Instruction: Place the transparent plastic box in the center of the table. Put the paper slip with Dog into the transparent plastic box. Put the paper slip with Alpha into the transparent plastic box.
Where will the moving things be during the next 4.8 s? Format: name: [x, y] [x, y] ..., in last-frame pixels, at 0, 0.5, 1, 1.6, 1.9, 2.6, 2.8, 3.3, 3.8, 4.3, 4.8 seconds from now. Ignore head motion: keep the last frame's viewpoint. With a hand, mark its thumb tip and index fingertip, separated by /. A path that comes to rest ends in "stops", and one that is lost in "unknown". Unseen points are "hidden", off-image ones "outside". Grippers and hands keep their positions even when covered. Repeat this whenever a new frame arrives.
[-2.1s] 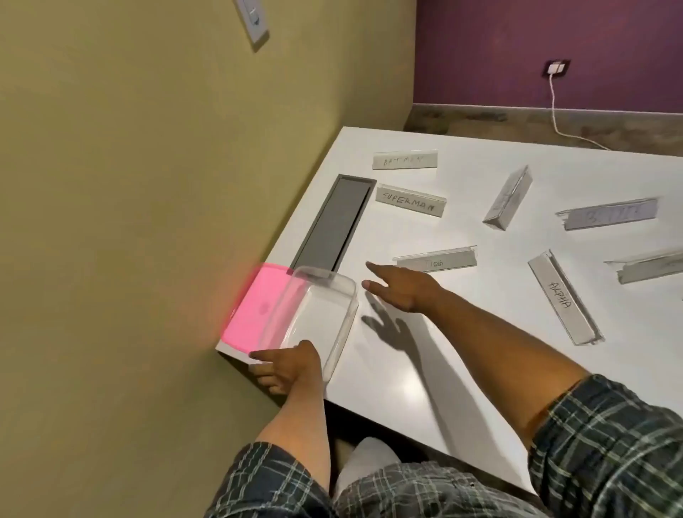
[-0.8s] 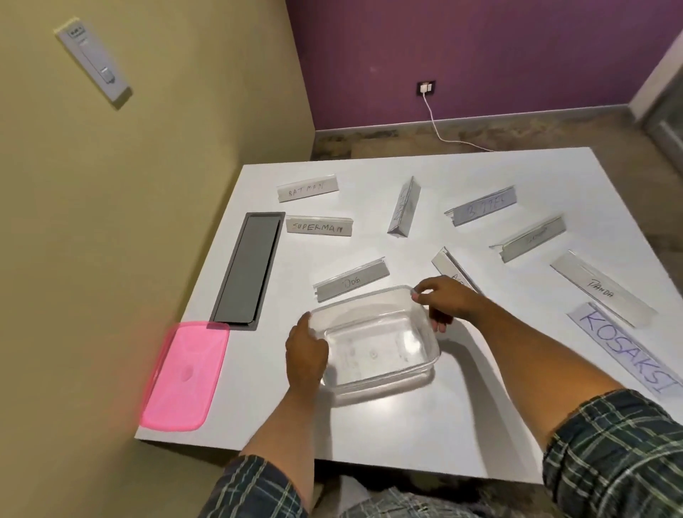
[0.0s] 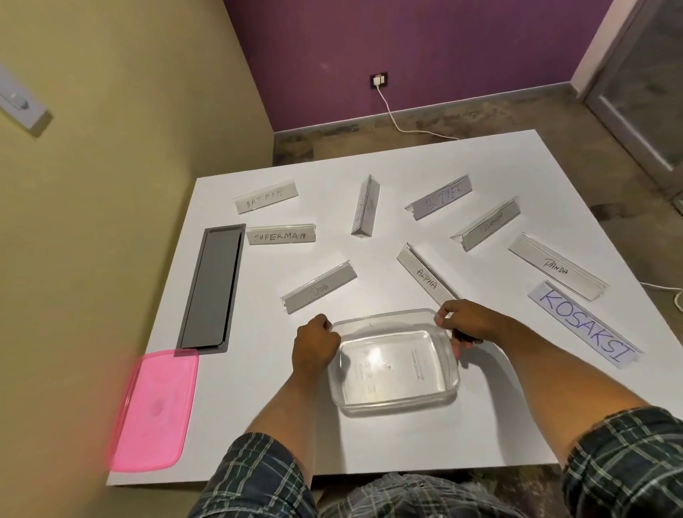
paper slip labelled Dog: [319, 287] [319, 287] [318, 285] [325, 291] [353, 297] [392, 342] [390, 349] [381, 351] [379, 350] [387, 349] [387, 349]
left hand: [326, 341]/[332, 339] [298, 318]/[297, 308] [288, 312]/[276, 304] [299, 307]/[292, 297] [324, 315]/[309, 303] [359, 356]/[340, 347] [349, 356]/[342, 352] [327, 351]/[343, 357] [342, 342]/[339, 349] [396, 274]/[388, 274] [415, 272]/[405, 238]
right hand: [444, 325]/[446, 328] [397, 266]/[406, 277] [343, 277]/[354, 255] [361, 290]/[359, 262] [391, 301]/[385, 270] [437, 347]/[435, 322] [440, 351]/[431, 329] [426, 335]/[415, 331] [433, 361]/[421, 349] [453, 275]/[461, 272] [461, 312]/[474, 307]

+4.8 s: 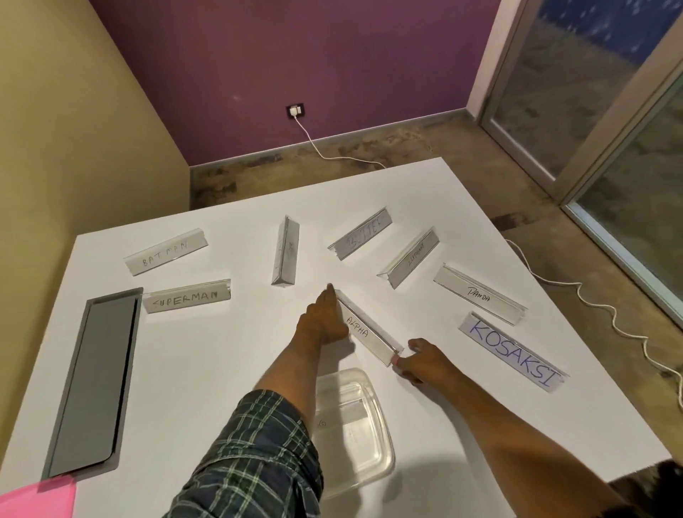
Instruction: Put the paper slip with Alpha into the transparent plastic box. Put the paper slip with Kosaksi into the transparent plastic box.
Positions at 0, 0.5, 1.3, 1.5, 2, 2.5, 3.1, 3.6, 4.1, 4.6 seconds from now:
paper slip labelled Alpha: [364, 329] [369, 334] [328, 379] [327, 409] [319, 446] [324, 454] [323, 461] hidden hidden hidden
left hand: [342, 325]/[328, 286] [336, 316]/[324, 292] [281, 402]/[267, 389] [275, 457]/[271, 442] [266, 470]/[272, 461] [274, 468]/[276, 458] [307, 446]/[292, 453] [415, 360]/[405, 346] [488, 352]/[464, 307] [491, 345]/[474, 331]
right hand: [395, 364]/[408, 353] [403, 371]/[407, 343] [385, 394]/[371, 358] [380, 421]/[362, 381] [366, 461]/[353, 425] [368, 443]/[353, 431] [345, 448]/[349, 432] [462, 359]/[467, 340] [564, 400]/[574, 362] [560, 394]/[556, 373]

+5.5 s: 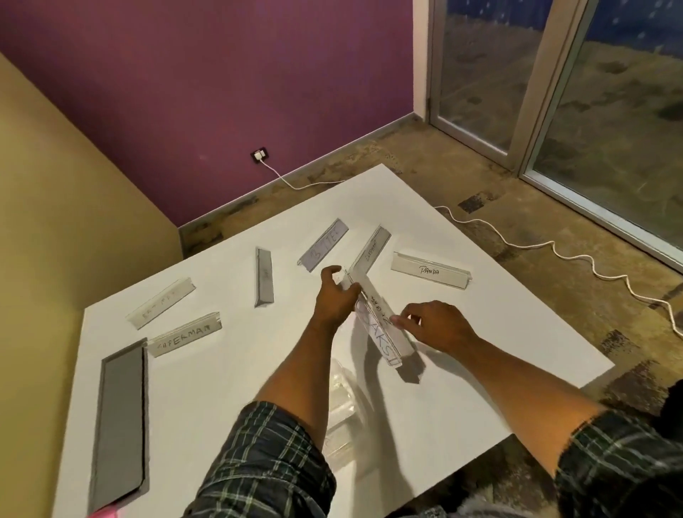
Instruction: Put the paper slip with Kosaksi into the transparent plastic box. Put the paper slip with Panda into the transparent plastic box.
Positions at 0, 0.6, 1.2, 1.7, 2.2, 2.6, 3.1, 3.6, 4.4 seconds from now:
paper slip labelled Kosaksi / Zebra: [381, 324] [293, 380] [284, 409] [291, 418] [294, 415] [303, 415] stops
paper slip labelled Panda: [430, 271] [430, 271] [430, 271] [430, 271] [430, 271] [430, 271] [430, 271] [428, 278] [349, 340]
left hand: [360, 287]/[345, 274] [315, 353]/[315, 350] [266, 424]/[262, 411] [252, 434]/[261, 431] [276, 404]/[268, 417] [344, 323]/[342, 322] [396, 277]/[381, 254] [394, 263]/[390, 264] [314, 359]/[305, 354]
right hand: [393, 319]/[404, 319] [321, 374]/[309, 338] [308, 401]/[316, 377] [329, 403]/[328, 395] [322, 389]/[322, 393] [395, 316]/[394, 315] [455, 289]/[475, 274] [453, 288]/[464, 267] [387, 341]/[378, 313]

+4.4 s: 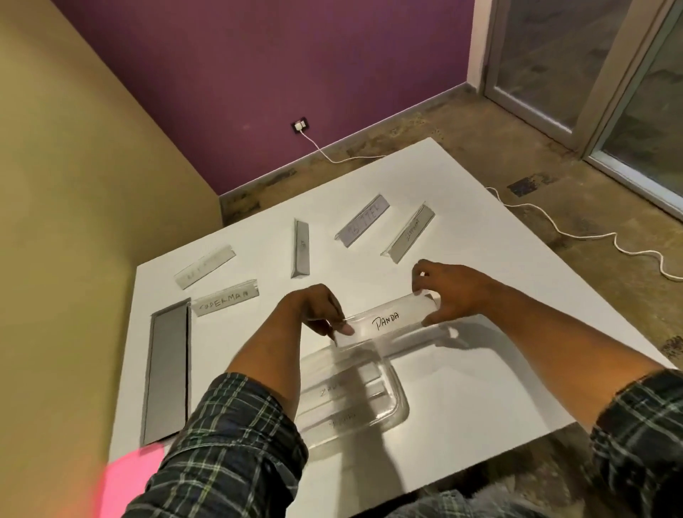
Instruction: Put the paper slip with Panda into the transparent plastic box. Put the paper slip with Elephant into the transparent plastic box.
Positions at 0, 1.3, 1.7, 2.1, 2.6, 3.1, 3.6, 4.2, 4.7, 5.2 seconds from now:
paper slip labelled Panda: [386, 319] [343, 418] stops
paper slip labelled Elephant: [410, 233] [410, 233] [410, 233] [410, 233] [410, 233] [407, 232] [400, 240] [351, 303] [329, 354] [326, 379]
left hand: [350, 335]/[341, 329] [309, 434]/[308, 418] [323, 426]/[316, 413] [355, 316]/[352, 321] [399, 270]/[373, 252] [400, 255]/[384, 247] [365, 262]/[370, 250] [293, 322]/[306, 311] [279, 379]/[281, 367] [283, 410]/[278, 396]
right hand: [427, 324]/[419, 295] [366, 407]/[364, 400] [374, 406]/[366, 393] [384, 304]/[385, 298] [426, 253]/[434, 225] [419, 246]/[425, 205] [412, 248]/[426, 214] [385, 311]/[373, 286] [361, 356]/[348, 332] [354, 378]/[344, 352]

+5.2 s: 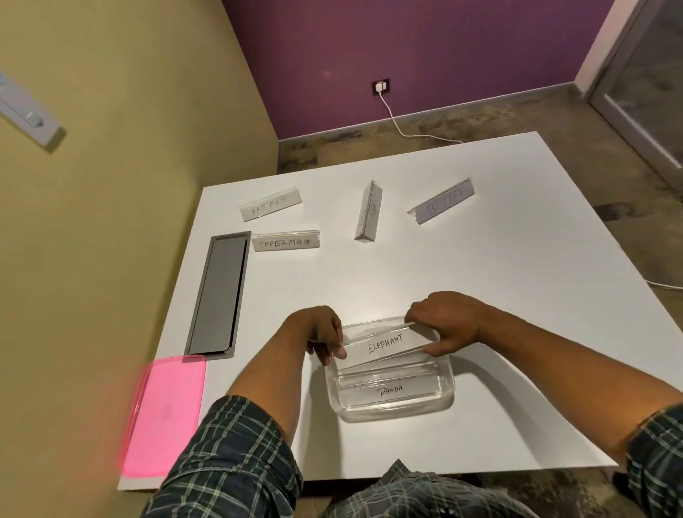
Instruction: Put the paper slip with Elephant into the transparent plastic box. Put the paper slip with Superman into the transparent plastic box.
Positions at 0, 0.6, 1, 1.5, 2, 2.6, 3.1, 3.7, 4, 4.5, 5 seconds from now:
paper slip labelled Elephant: [385, 344] [379, 354] [380, 357] stops
paper slip labelled Superman: [286, 241] [286, 241] [286, 241] [286, 241] [286, 241] [287, 242] [289, 260] [342, 288] [370, 329] [386, 371] [390, 386]
left hand: [342, 360]/[338, 346] [336, 350]/[336, 347] [334, 354]/[336, 352] [325, 310]/[313, 321] [265, 272]/[249, 254] [269, 252]/[260, 243] [263, 276]/[255, 270] [308, 320]/[301, 301] [329, 355]/[321, 344] [341, 396]/[334, 384] [355, 395]/[350, 374]
right hand: [422, 352]/[415, 324] [431, 350]/[420, 342] [435, 355]/[422, 349] [357, 299]/[369, 298] [310, 279]/[324, 249] [308, 278]/[322, 239] [312, 261]/[320, 251] [380, 300]/[392, 291] [413, 331]/[418, 307] [431, 372]/[415, 339] [437, 385]/[433, 371]

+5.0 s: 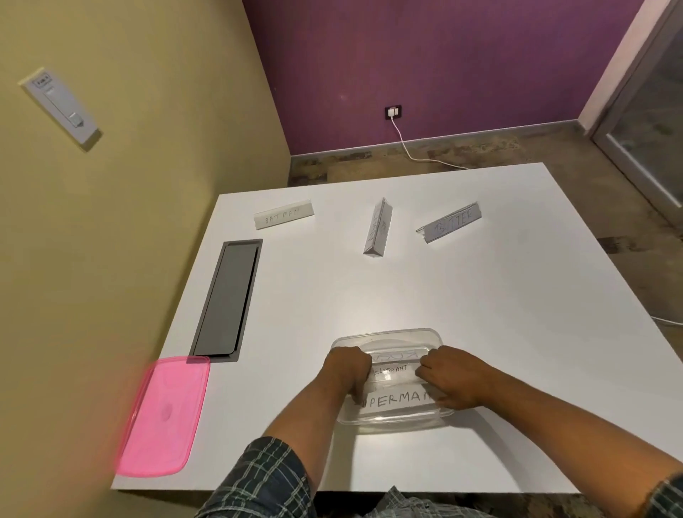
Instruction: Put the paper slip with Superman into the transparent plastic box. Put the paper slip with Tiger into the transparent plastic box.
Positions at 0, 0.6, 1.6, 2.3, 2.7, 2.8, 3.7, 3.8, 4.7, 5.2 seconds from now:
paper slip labelled Tiger / Chan: [378, 228] [378, 228] [378, 228] [377, 224] [375, 242] [380, 251] [393, 331] [396, 346] [385, 368] [387, 369]
left hand: [359, 405]/[355, 383] [360, 410]/[355, 387] [375, 261]/[363, 258] [377, 243]/[368, 239] [351, 254]/[351, 249] [347, 261]/[349, 255] [344, 339]/[350, 332] [344, 353]/[348, 347] [352, 363]/[349, 365] [361, 347]/[350, 351]
right hand: [441, 399]/[437, 385] [437, 389]/[432, 382] [391, 262]/[396, 236] [379, 260]/[378, 234] [396, 241]/[402, 226] [403, 239]/[418, 224] [430, 347]/[426, 318] [433, 357]/[428, 327] [439, 363]/[429, 364] [411, 357]/[417, 356]

